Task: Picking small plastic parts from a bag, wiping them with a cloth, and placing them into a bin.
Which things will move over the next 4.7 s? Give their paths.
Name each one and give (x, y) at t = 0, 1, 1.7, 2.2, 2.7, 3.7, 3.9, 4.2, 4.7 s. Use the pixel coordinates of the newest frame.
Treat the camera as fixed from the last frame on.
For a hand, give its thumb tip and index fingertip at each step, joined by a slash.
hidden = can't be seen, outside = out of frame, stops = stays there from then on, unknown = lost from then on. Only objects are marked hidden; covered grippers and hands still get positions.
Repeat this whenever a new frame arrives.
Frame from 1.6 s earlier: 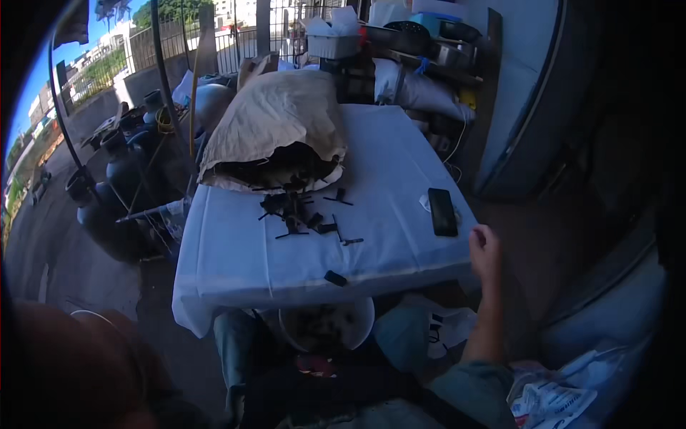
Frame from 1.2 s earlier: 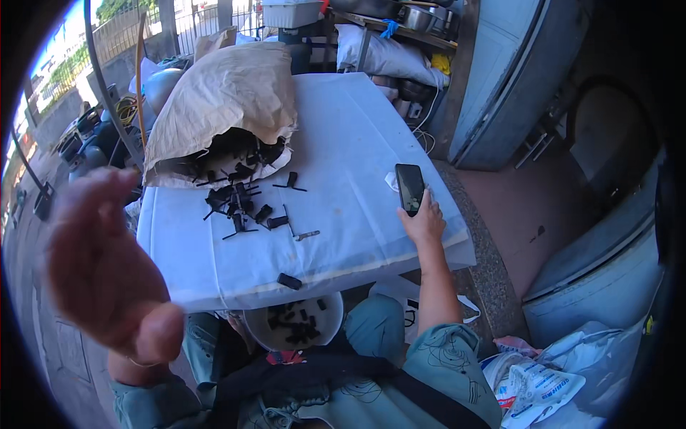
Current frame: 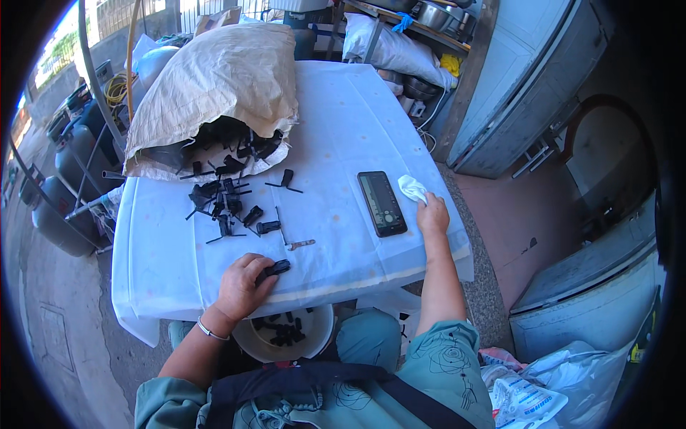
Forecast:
white cloth glove: (413, 189) (253, 251) (296, 245) (327, 244) (318, 249) (296, 270) (320, 289) (323, 304) (291, 256)
black plastic part: (277, 268) hidden hidden (287, 253) stops
left hand: (272, 279)/(270, 264) (256, 245)/(254, 219) (279, 258)/(270, 237) (305, 293)/(307, 268) (268, 249)/(296, 228) (173, 233)/(275, 237) (187, 253)/(298, 258) (231, 300)/(325, 263) (278, 273)/(285, 225)
right hand: (419, 203)/(426, 195) (291, 235)/(283, 244) (305, 235)/(305, 231) (297, 255)/(299, 245) (290, 282)/(290, 276) (299, 265)/(276, 256) (298, 286)/(275, 264) (251, 323)/(243, 300) (276, 305)/(277, 302)

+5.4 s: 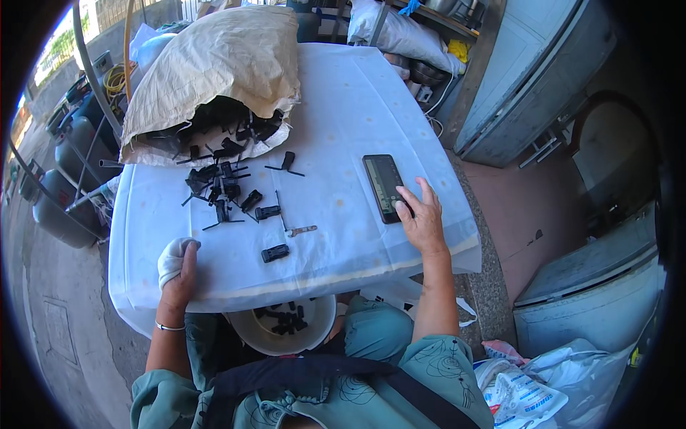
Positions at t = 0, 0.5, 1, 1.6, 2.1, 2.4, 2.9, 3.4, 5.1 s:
black smartphone: (386, 188) (383, 182) (428, 202) stops
right hand: (398, 203)/(403, 187) (378, 200)/(402, 173) (446, 207)/(456, 193) (426, 185)/(425, 175) (440, 188)/(438, 180) (427, 188)/(426, 178) (453, 188)/(451, 182) (430, 194)/(430, 182) (440, 219)/(452, 197)

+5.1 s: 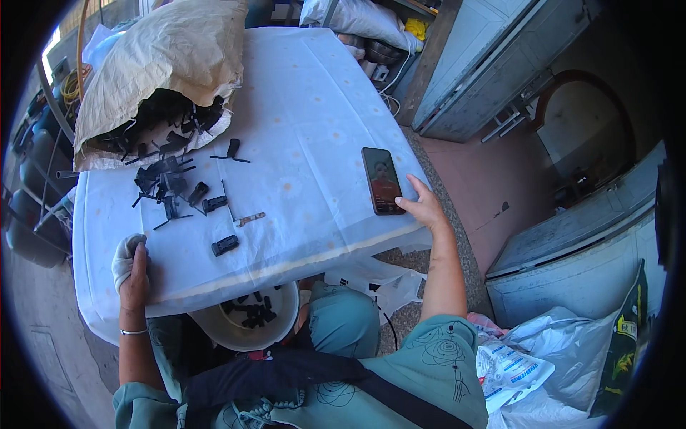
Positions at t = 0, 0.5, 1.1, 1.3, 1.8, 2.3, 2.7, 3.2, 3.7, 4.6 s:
white cloth glove: (126, 257) (129, 255) (135, 256) (142, 259) (203, 251) (189, 211) (190, 224) (187, 242) (169, 237) (188, 244)
small flat metal blade: (250, 219) (250, 219) (246, 221) (245, 221) (242, 223) (241, 218) (240, 214) (224, 233) (224, 233) (217, 228)
black plastic part: (197, 194) (197, 194) (197, 194) (197, 194) (197, 194) (206, 186) (208, 196) (209, 231) (184, 227) (189, 237)
left hand: (139, 245)/(142, 237) (143, 243)/(145, 236) (153, 241)/(153, 231) (164, 245)/(162, 231) (232, 258)/(235, 234) (212, 211)/(214, 195) (217, 220)/(218, 207) (214, 238)/(211, 221) (200, 234)/(191, 208) (215, 242)/(215, 214)
right hand: (398, 198)/(409, 174) (404, 180)/(410, 171) (237, 243)/(230, 221) (239, 237)/(234, 216) (249, 225)/(250, 218) (251, 236)/(247, 230) (251, 219)/(246, 211) (240, 238)/(231, 230) (213, 246)/(214, 253) (218, 236)/(224, 242)

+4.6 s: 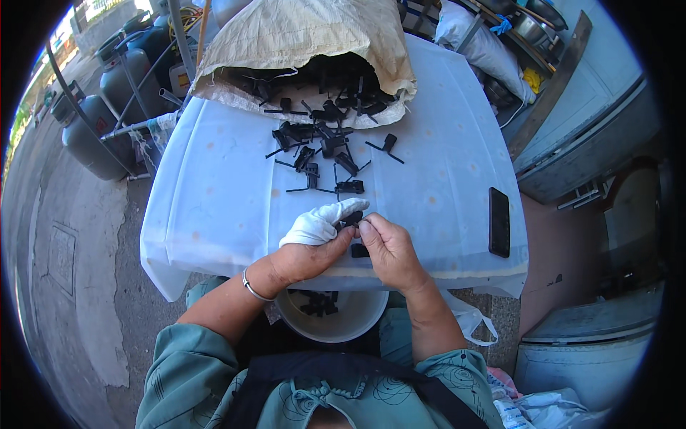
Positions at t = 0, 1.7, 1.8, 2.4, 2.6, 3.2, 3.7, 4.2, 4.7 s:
white cloth glove: (319, 222) (322, 234) (321, 235) (307, 213) (310, 206) (319, 210) (318, 214) (311, 202) (321, 212)
black plastic part: (350, 219) (346, 225) (346, 227) (322, 262) stops
black plastic part: (349, 187) (349, 187) (349, 187) (352, 214) (349, 200) (359, 214) (353, 209) (338, 198) (345, 213)
left hand: (352, 231)/(362, 202) (347, 238)/(354, 220) (347, 239)/(353, 221) (337, 222)/(347, 204) (346, 209)/(347, 191) (359, 234)/(366, 209) (353, 222)/(358, 199) (347, 209)/(345, 177) (345, 225)/(358, 202)
right hand: (360, 226)/(359, 233) (354, 228)/(362, 237) (355, 228)/(363, 236) (357, 223)/(357, 202) (352, 235)/(361, 214) (355, 217)/(367, 217) (361, 214)/(363, 225) (363, 216)/(362, 215) (346, 231)/(355, 232)

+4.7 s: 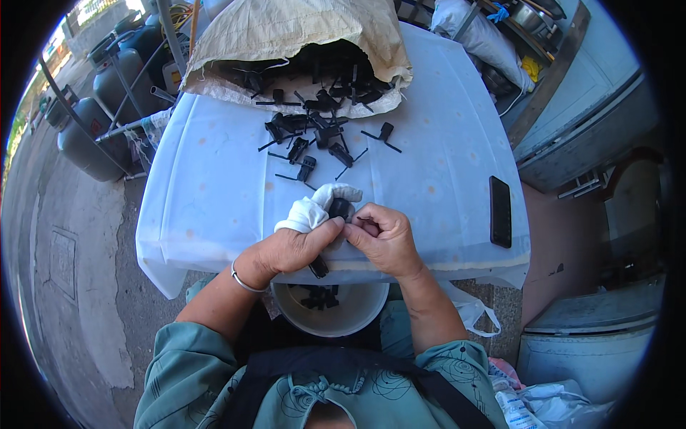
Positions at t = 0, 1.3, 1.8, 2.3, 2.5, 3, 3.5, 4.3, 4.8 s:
white cloth glove: (313, 209) (285, 198) (294, 189) (310, 208) (307, 207) (304, 217) (300, 204) (309, 205) (311, 219)
small flat metal blade: (354, 221) (354, 200) (359, 202) (365, 204) (358, 206) (359, 206) (359, 206) (348, 210) hidden
black plastic part: (339, 209) (331, 250) stops
black plastic part: (307, 168) (317, 177) (328, 193) (352, 210) (345, 204) (337, 207) (329, 199) (333, 206) (337, 211)
left hand: (339, 222)/(352, 198) (309, 198)/(313, 193) (332, 192)/(336, 172) (350, 222)/(350, 200) (344, 219)/(348, 195) (334, 219)/(340, 196) (334, 212)/(331, 189) (338, 219)/(345, 204) (339, 223)/(345, 206)
right hand: (340, 229)/(350, 229) (343, 206)/(347, 198) (339, 216)/(341, 204) (350, 206)/(361, 208) (360, 204)/(360, 214) (342, 210)/(348, 224) (348, 206)/(350, 210) (351, 217)/(352, 218) (339, 216)/(347, 228)

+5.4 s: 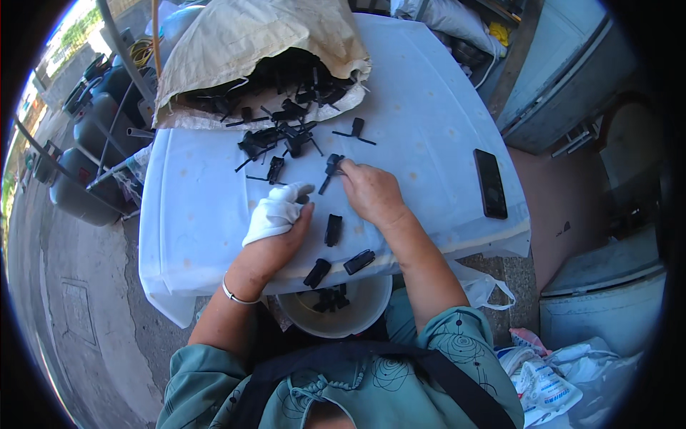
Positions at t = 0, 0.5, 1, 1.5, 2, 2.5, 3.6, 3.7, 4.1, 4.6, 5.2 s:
white cloth glove: (277, 212) (291, 194) (270, 187) (282, 199) (291, 207) (294, 216) (299, 213) (300, 216) (297, 227) (271, 201) (272, 207)
black plastic part: (333, 166) (324, 176) (309, 187) (323, 195) (328, 199) (324, 206) (323, 204) (323, 206) (328, 223) (316, 254) (316, 254)
black plastic part: (275, 169) (275, 169) (275, 169) (275, 169) (275, 169) (275, 169) (275, 169) (275, 169) (275, 169) (299, 179) (307, 197)
left hand: (310, 206)/(310, 190) (313, 193)/(322, 161) (308, 194)/(303, 170) (313, 205)/(318, 191) (332, 213)/(331, 192) (326, 213)/(329, 193) (328, 215)/(335, 200) (328, 217)/(334, 202) (329, 228)/(330, 209) (300, 196)/(299, 185) (311, 206)/(306, 182)
right hand: (345, 179)/(341, 166) (332, 188)/(329, 181) (330, 205)/(331, 198) (318, 210)/(331, 204) (336, 203)/(340, 213) (330, 205)/(330, 218) (331, 211)/(338, 219) (331, 212)/(336, 220) (340, 223)/(350, 230) (326, 207)/(325, 192) (322, 227)/(328, 224)

